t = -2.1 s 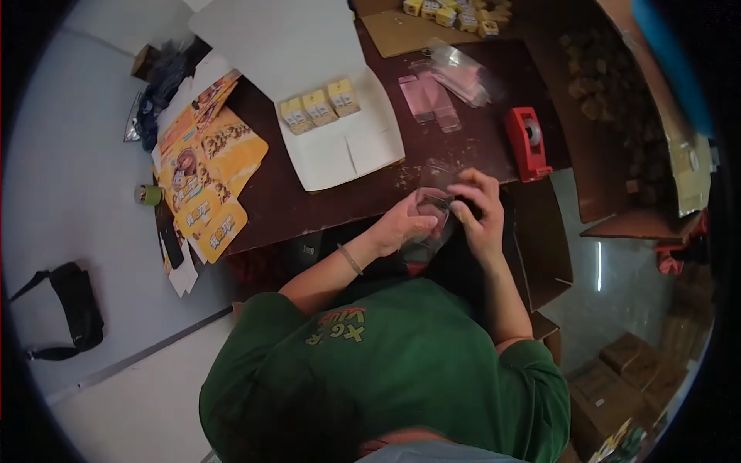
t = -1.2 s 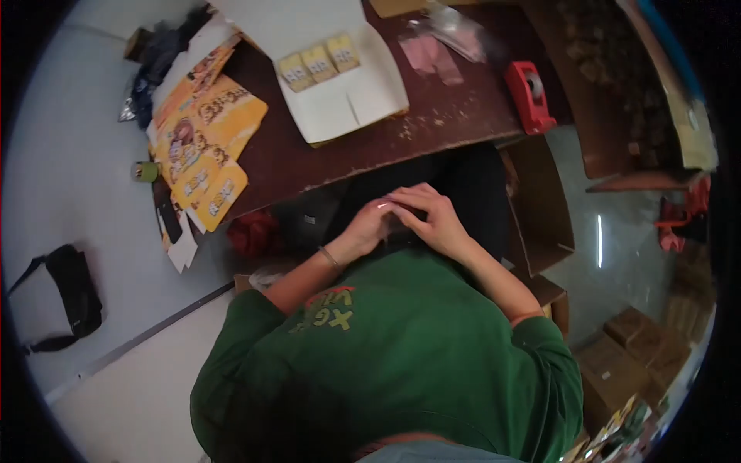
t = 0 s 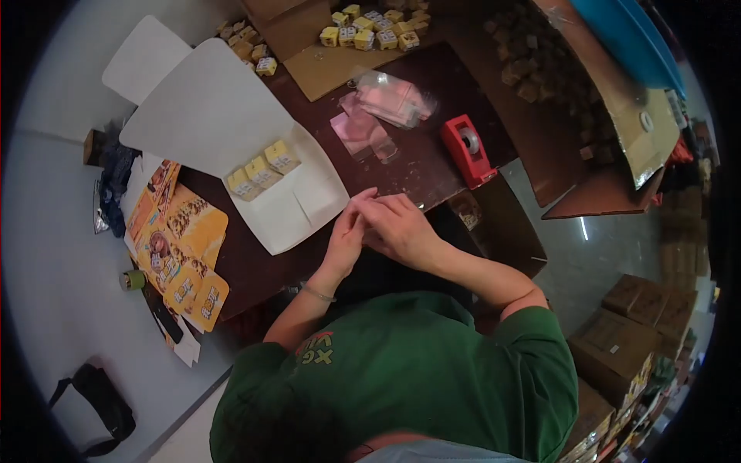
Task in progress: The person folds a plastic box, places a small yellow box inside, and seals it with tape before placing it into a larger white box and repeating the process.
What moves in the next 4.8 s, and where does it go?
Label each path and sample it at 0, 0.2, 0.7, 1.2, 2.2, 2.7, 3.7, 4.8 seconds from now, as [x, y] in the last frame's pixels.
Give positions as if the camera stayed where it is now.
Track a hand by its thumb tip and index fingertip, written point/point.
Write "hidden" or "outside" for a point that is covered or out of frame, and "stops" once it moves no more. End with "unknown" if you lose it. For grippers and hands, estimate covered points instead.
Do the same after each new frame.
clear plastic folding box: [368, 226] [364, 205] [343, 206] [392, 199] [389, 222] [370, 222] [393, 242] [387, 210]
yellow printed small box: hidden hidden hidden [433, 104] [443, 193] [396, 219] [393, 260] [387, 210]
left hand: [363, 208]/[372, 192] [328, 195]/[348, 195] [309, 181]/[327, 187] [371, 159]/[395, 161] [349, 196]/[381, 191] [327, 211]/[342, 194] [388, 251]/[391, 204] [393, 222]/[379, 198]
right hand: [367, 241]/[356, 197] [375, 125]/[371, 101] [435, 45]/[436, 22] [448, 124]/[430, 78] [463, 204]/[445, 164] [404, 240]/[406, 200] [411, 254]/[394, 249] [401, 184]/[393, 165]

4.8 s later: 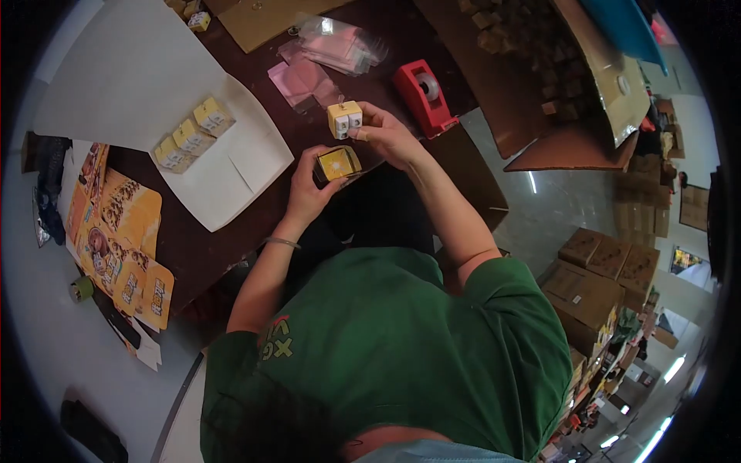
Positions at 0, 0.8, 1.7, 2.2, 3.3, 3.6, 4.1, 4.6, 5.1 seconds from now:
clear plastic folding box: [336, 166] [328, 169] [335, 176] [331, 173] [347, 161] [371, 130] [419, 122] [409, 121] [401, 143]
yellow printed small box: [336, 166] hidden hidden hidden hidden hidden hidden hidden [393, 140]
small yellow and white carton: [344, 119] [334, 169] [335, 175] [330, 170] [346, 158] [371, 129] [418, 120] [408, 119] [415, 147]
left hand: [343, 179]/[327, 153] [338, 186]/[323, 157] [333, 187]/[323, 153] [335, 171]/[335, 147] [354, 179]/[333, 147] [376, 135]/[367, 94] [426, 129]/[431, 110] [417, 121]/[418, 104] [381, 122]/[391, 112]
right hand: [352, 134]/[342, 113] [337, 187]/[313, 148] [333, 161]/[329, 156] [348, 190]/[337, 176] [333, 174]/[342, 131] [378, 145]/[367, 105] [453, 117]/[454, 118] [440, 147]/[435, 143] [407, 154]/[408, 134]

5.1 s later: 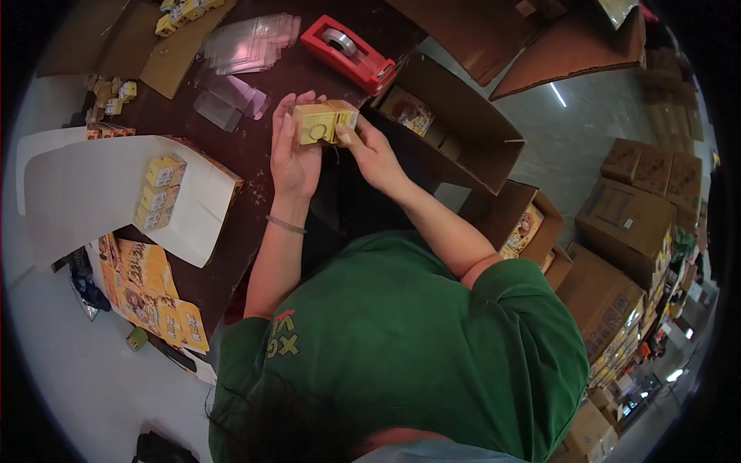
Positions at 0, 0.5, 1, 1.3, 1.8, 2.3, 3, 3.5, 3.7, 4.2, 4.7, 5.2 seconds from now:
clear plastic folding box: [324, 123] [343, 93] [342, 88] [333, 94] [208, 153] [147, 181] [166, 166] stops
yellow printed small box: [313, 124] [343, 92] [342, 88] [333, 94] [192, 166] hidden hidden hidden hidden hidden hidden hidden
small yellow and white carton: [343, 119] hidden hidden hidden [222, 142] [144, 179] [163, 164] stops
clear plastic folding box: hidden hidden hidden hidden hidden hidden hidden [201, 115] [246, 195] [286, 204] [315, 253] [315, 247]
left hand: [282, 115]/[295, 96] [353, 93]/[358, 71] [351, 84]/[353, 69] [334, 89]/[339, 71] [240, 201]/[219, 186] [225, 229]/[223, 220] [227, 234]/[219, 226] [208, 203]/[208, 174] [236, 204]/[238, 154] [286, 226]/[298, 183] [295, 230]/[312, 213] [316, 256]/[315, 221]
right hand: [334, 133]/[337, 106] [371, 68]/[379, 61] [386, 99]/[379, 95] [344, 114]/[353, 83] [228, 169]/[203, 129] [154, 175]/[127, 175] [181, 101]/[171, 77] [209, 94]/[225, 100] [256, 170]/[261, 156] [293, 192]/[293, 189] [311, 235]/[304, 231] [306, 238]/[294, 228]

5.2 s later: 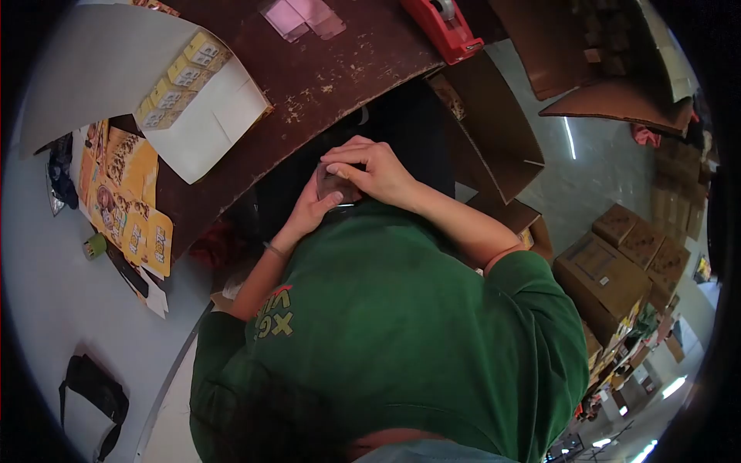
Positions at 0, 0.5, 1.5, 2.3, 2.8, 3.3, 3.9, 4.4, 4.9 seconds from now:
clear plastic folding box: [339, 185] [330, 166] [333, 64] [293, 74] [285, 97] [313, 109] [322, 70] [325, 66] [329, 75]
yellow printed small box: hidden hidden hidden [407, 57] [300, 87] [288, 116] [322, 70] [323, 66] [327, 77]
small yellow and white carton: hidden hidden hidden hidden hidden hidden outside outside [352, 41]
left hand: [339, 194]/[343, 161] [339, 171]/[326, 133] [291, 54]/[314, 50] [240, 66]/[279, 55] [221, 95]/[259, 77] [265, 94]/[306, 82] [333, 82]/[307, 57] [333, 84]/[307, 57] [336, 94]/[315, 63]
right hand: [335, 172]/[324, 158] [352, 167]/[338, 155] outside [441, 74]/[389, 18] [321, 119]/[308, 60] [332, 143]/[310, 129] outside outside [346, 57]/[342, 23]

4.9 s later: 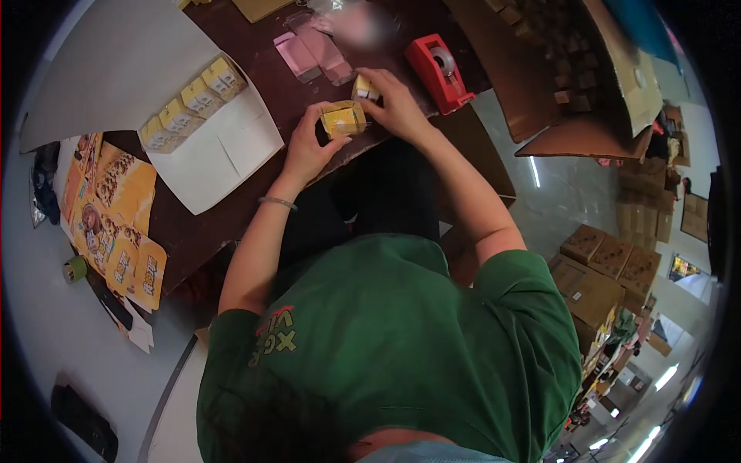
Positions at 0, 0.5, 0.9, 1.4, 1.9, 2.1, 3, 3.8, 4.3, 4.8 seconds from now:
clear plastic folding box: [343, 119] [342, 122] [333, 123] [331, 130] [331, 143] [334, 145] [392, 103] [409, 98] [401, 116] [429, 102]
yellow printed small box: [340, 122] hidden hidden hidden hidden hidden hidden hidden [397, 114] [435, 102]
small yellow and white carton: [366, 89] [340, 121] [333, 122] [332, 131] [331, 143] [332, 146] [392, 99] [411, 96] [420, 115] hidden
left hand: [347, 137]/[331, 107] [349, 141]/[335, 108] [338, 112]/[345, 98] [330, 119]/[337, 108] [345, 161]/[334, 122] [356, 151]/[333, 118] [406, 107]/[406, 88] [427, 96]/[428, 79] [375, 91]/[391, 84] [442, 107]/[445, 92]
right hand: [359, 104]/[359, 71] [357, 108]/[350, 86] [370, 121]/[368, 101] [335, 130]/[331, 115] [327, 131]/[326, 119] [332, 134]/[338, 118] [463, 88]/[465, 86] [447, 121]/[441, 115] [416, 127]/[419, 106] [463, 89]/[463, 90]

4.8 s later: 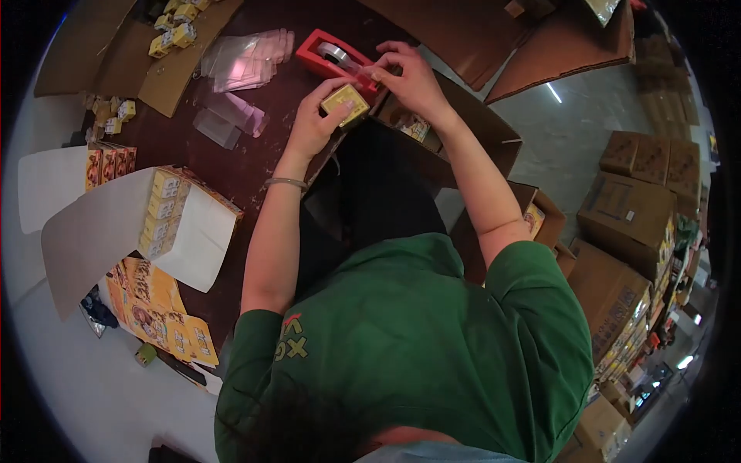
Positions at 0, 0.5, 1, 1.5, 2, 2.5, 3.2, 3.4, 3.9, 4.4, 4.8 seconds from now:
clear plastic folding box: [344, 105] [342, 105] [327, 124] [175, 253] stops
yellow printed small box: [344, 105] [342, 105] [324, 126] hidden hidden hidden hidden hidden hidden hidden hidden
clear plastic folding box: hidden hidden hidden hidden [192, 78] [226, 184] [295, 258] [298, 249] [300, 259] [264, 216] [240, 189]
left hand: [351, 108]/[352, 86] [348, 103]/[352, 85] [294, 108]/[310, 101] [233, 263]/[223, 259] [227, 264]/[215, 258] [218, 198]/[215, 159] [260, 247]/[298, 220] [303, 252]/[316, 231] [304, 262]/[299, 228] [258, 244]/[250, 191] [240, 209]/[225, 170]
right hand: [371, 71]/[375, 70] [379, 112]/[372, 112] [343, 165]/[325, 151] [179, 262]/[154, 251] [189, 81]/[189, 68] [232, 173]/[235, 165] [302, 253]/[290, 241] [282, 216]/[275, 205] [291, 243]/[282, 237] [276, 219]/[257, 195] [252, 199]/[225, 177]

